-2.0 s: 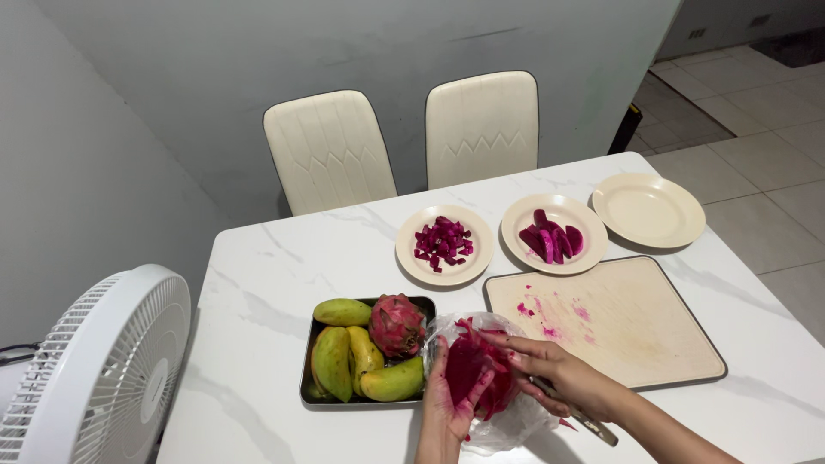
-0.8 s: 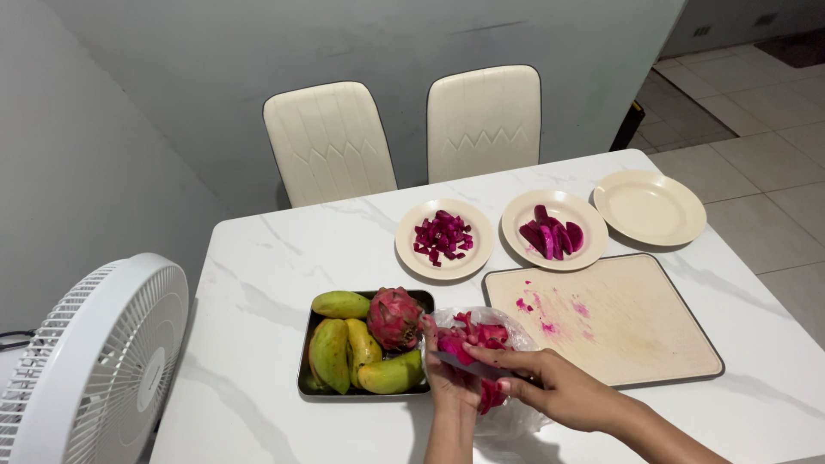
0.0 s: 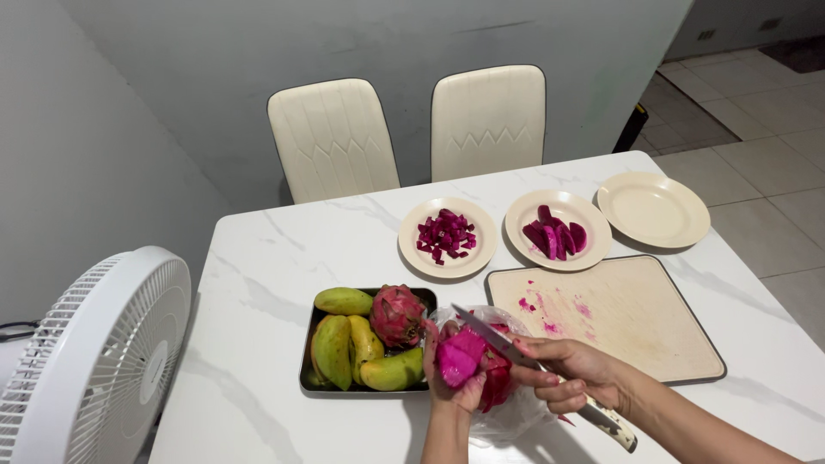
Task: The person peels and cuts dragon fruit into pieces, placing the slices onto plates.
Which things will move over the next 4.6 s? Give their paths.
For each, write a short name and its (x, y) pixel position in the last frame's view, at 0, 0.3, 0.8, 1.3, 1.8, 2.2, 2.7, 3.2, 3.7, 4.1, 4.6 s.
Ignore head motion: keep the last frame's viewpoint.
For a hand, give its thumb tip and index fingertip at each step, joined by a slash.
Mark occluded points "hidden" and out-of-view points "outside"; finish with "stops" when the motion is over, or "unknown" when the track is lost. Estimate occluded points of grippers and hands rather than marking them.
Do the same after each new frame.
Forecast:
kitchen knife with pale handle: (541, 374) (531, 374) (540, 362) (551, 337) (559, 309) (565, 301) (564, 307) (508, 363) (558, 262) (573, 243) (570, 234)
dragon fruit wedge: (458, 358) (455, 354) (467, 354) (470, 355) (466, 351) (461, 354) (435, 365) (452, 338) (517, 243) (532, 229) (535, 235)
strip of pink dragon fruit peel: hidden hidden (479, 331) (483, 316) (490, 298) (491, 293) (507, 282) hidden hidden hidden hidden
left hand: (426, 322)/(453, 332) (425, 318)/(446, 322) (453, 315)/(484, 306) (476, 365)/(487, 316) (466, 369)/(479, 306) (459, 372)/(471, 312) (420, 340)/(438, 311) (437, 323)/(447, 306) (506, 223)/(519, 217) (527, 209)/(535, 207) (527, 215)/(536, 209)
right hand: (524, 342)/(521, 357) (519, 351)/(483, 341) (512, 341)/(482, 325) (530, 310)/(536, 320) (540, 282)/(547, 294) (547, 274)/(569, 292) (538, 283)/(551, 297) (503, 361)/(487, 323) (558, 266)/(540, 229) (572, 250)/(556, 218) (572, 242)/(556, 210)

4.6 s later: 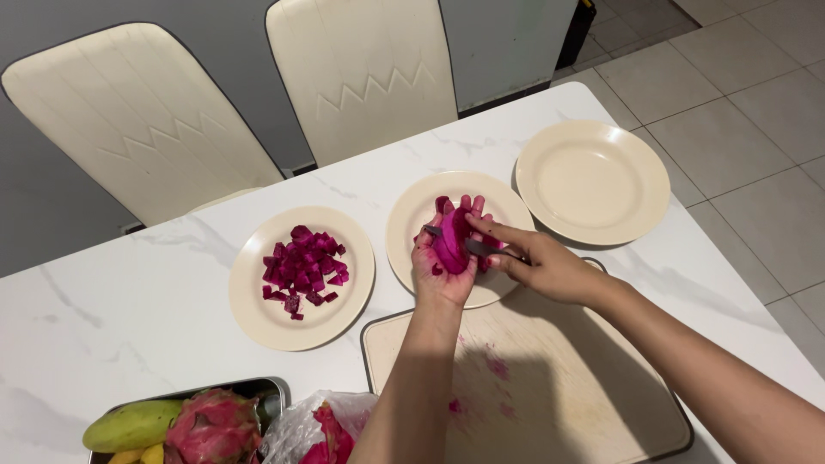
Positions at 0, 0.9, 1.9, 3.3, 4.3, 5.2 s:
kitchen knife with pale handle: (490, 251) (504, 221) (473, 257) (492, 213) (551, 169) (469, 274)
dragon fruit wedge: (450, 244) (423, 253) (439, 243) (441, 266) (437, 274) (444, 233)
left hand: (436, 216)/(448, 205) (408, 233)/(411, 212) (423, 223)/(430, 208) (446, 245)/(441, 220) (447, 244)/(453, 215) (423, 218)/(432, 199)
right hand: (493, 262)/(468, 215) (500, 230)/(478, 201) (470, 270)/(443, 228) (492, 227)/(454, 186) (545, 183)/(497, 154) (470, 287)/(443, 229)

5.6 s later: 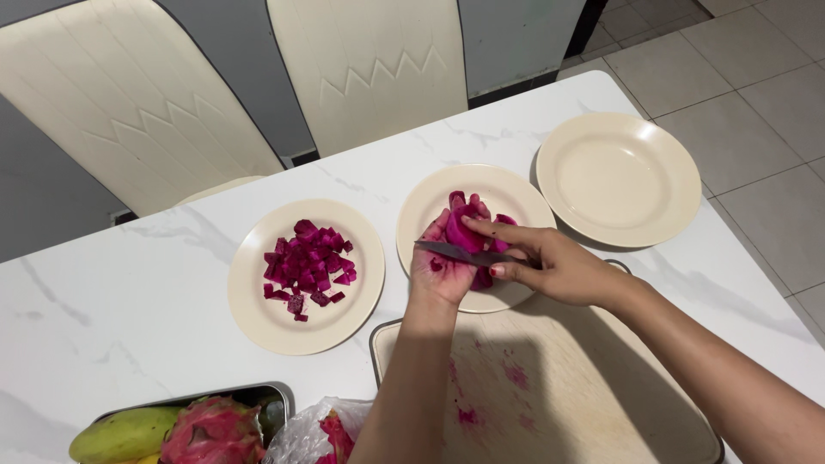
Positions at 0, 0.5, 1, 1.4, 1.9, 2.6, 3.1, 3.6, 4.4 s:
kitchen knife with pale handle: (492, 259) (497, 233) (502, 225) (490, 246) (482, 263) (490, 247) (498, 236) (454, 249) (358, 299)
dragon fruit wedge: (464, 231) (458, 244) (443, 260) (427, 243) (444, 233) (448, 245) (449, 256) (405, 251) (326, 295)
half-moon dragon fruit slice: hidden (466, 237) (473, 236) hidden hidden hidden hidden hidden (462, 216)
left hand: (444, 213)/(468, 198) (432, 218)/(459, 195) (442, 233)/(440, 209) (418, 223)/(425, 194) (431, 216)/(436, 187) (433, 227)/(445, 197) (462, 236)/(458, 209) (410, 248)/(404, 220) (295, 286)/(323, 259)
right hand: (493, 276)/(466, 220) (486, 248)/(464, 201) (485, 231)/(469, 186) (482, 258)/(465, 210) (475, 278)/(455, 219) (479, 258)/(462, 208) (490, 249)/(465, 202) (429, 264)/(447, 264) (338, 310)/(338, 312)

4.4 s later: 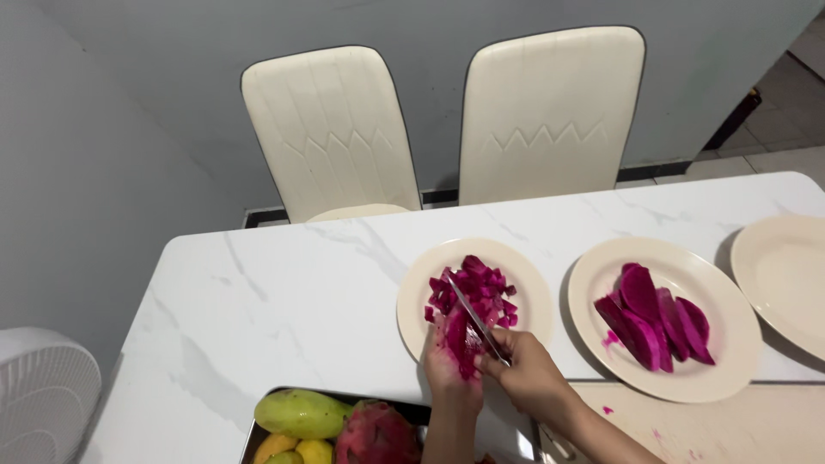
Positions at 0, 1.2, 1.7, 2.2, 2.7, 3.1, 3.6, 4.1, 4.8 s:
kitchen knife with pale handle: (496, 351) (530, 329) (532, 335) (523, 345) (516, 344) (515, 353) (522, 359) (514, 369) (506, 369)
dragon fruit wedge: (459, 338) (458, 310) (453, 315) (451, 315) (451, 315) (453, 313) (459, 324) (457, 329) (449, 328)
left hand: (432, 322)/(462, 301) (448, 283)/(464, 280) (437, 293)/(460, 283) (435, 291)/(459, 277) (433, 288)/(455, 279) (428, 285)/(457, 279) (425, 291)/(466, 284) (422, 293)/(470, 283) (410, 296)/(452, 280)
right hand: (475, 357)/(472, 359) (504, 304)/(484, 279) (503, 312)/(486, 279) (499, 324)/(480, 288) (499, 327)/(482, 287) (492, 336)/(476, 292) (500, 342)/(482, 297) (494, 350)/(470, 305) (489, 359)/(462, 317)

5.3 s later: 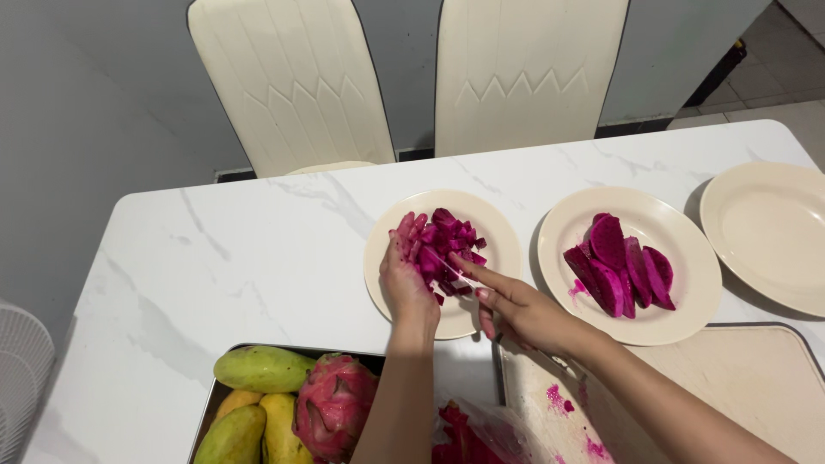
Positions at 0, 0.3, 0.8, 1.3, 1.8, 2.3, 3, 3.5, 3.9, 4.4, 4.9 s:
kitchen knife with pale handle: (480, 291) (497, 302) (493, 318) (510, 317) (648, 317) (643, 313) (528, 314) (480, 314) (469, 318) (488, 295) (508, 263)
half-moon dragon fruit slice: (607, 241) (607, 241) (607, 241) (607, 241) (602, 238) (601, 235) (478, 239) (434, 263) (429, 263) (432, 268) (434, 269)
left hand: (389, 235)/(413, 214) (371, 238)/(389, 208) (357, 246)/(369, 215) (408, 237)/(392, 225) (589, 244)/(577, 216) (589, 242)/(575, 214) (435, 229)/(454, 195) (396, 242)/(432, 222) (394, 242)/(433, 219) (394, 240)/(428, 219) (423, 228)/(461, 230)
right hand: (478, 288)/(454, 254) (485, 283)/(470, 242) (487, 298)/(464, 258) (493, 285)/(471, 256) (640, 283)/(629, 262) (642, 276)/(614, 254) (519, 290)/(503, 244) (467, 284)/(472, 246) (457, 291)/(462, 254) (471, 267)/(481, 224) (484, 253)/(450, 231)

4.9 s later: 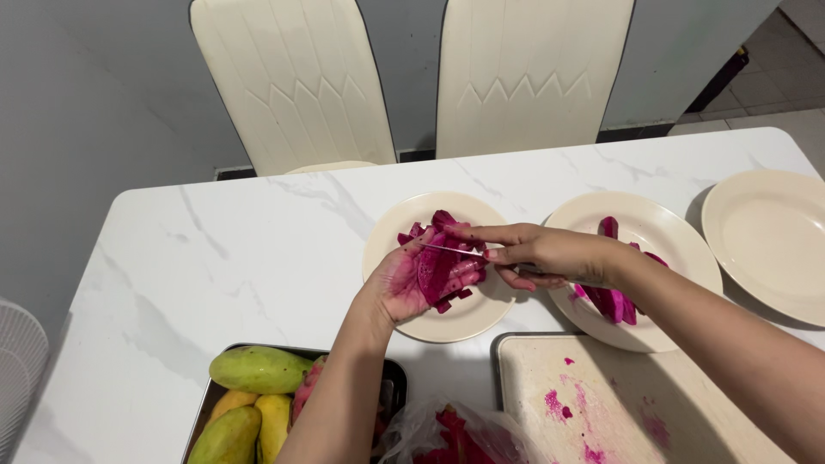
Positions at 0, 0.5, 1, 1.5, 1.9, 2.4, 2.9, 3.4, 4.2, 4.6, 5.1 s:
kitchen knife with pale handle: (511, 264) (506, 263) (504, 268) (504, 267) (500, 281) (508, 278) (546, 278) (694, 284) (679, 293) (577, 279) (501, 274)
narrow dragon fruit slice: (598, 299) (598, 299) (598, 299) (598, 299) (598, 299) hidden hidden hidden (603, 270) (503, 259) (424, 273)
left hand: (425, 227)/(463, 229) (410, 223)/(453, 229) (388, 230)/(446, 233) (383, 230)/(449, 227) (380, 230)/(448, 228) (408, 217)/(428, 210) (450, 219)/(435, 189) (588, 259)/(573, 224) (565, 275)/(560, 243) (479, 244)/(484, 233) (428, 262)/(433, 244)
right hand: (487, 253)/(452, 231) (487, 254)/(450, 225) (476, 257)/(448, 225) (486, 259)/(447, 226) (477, 272)/(441, 245) (486, 262)/(460, 230) (525, 257)/(491, 223) (678, 247)/(642, 212) (666, 262)/(628, 222) (564, 251)/(526, 218) (473, 255)/(452, 229)

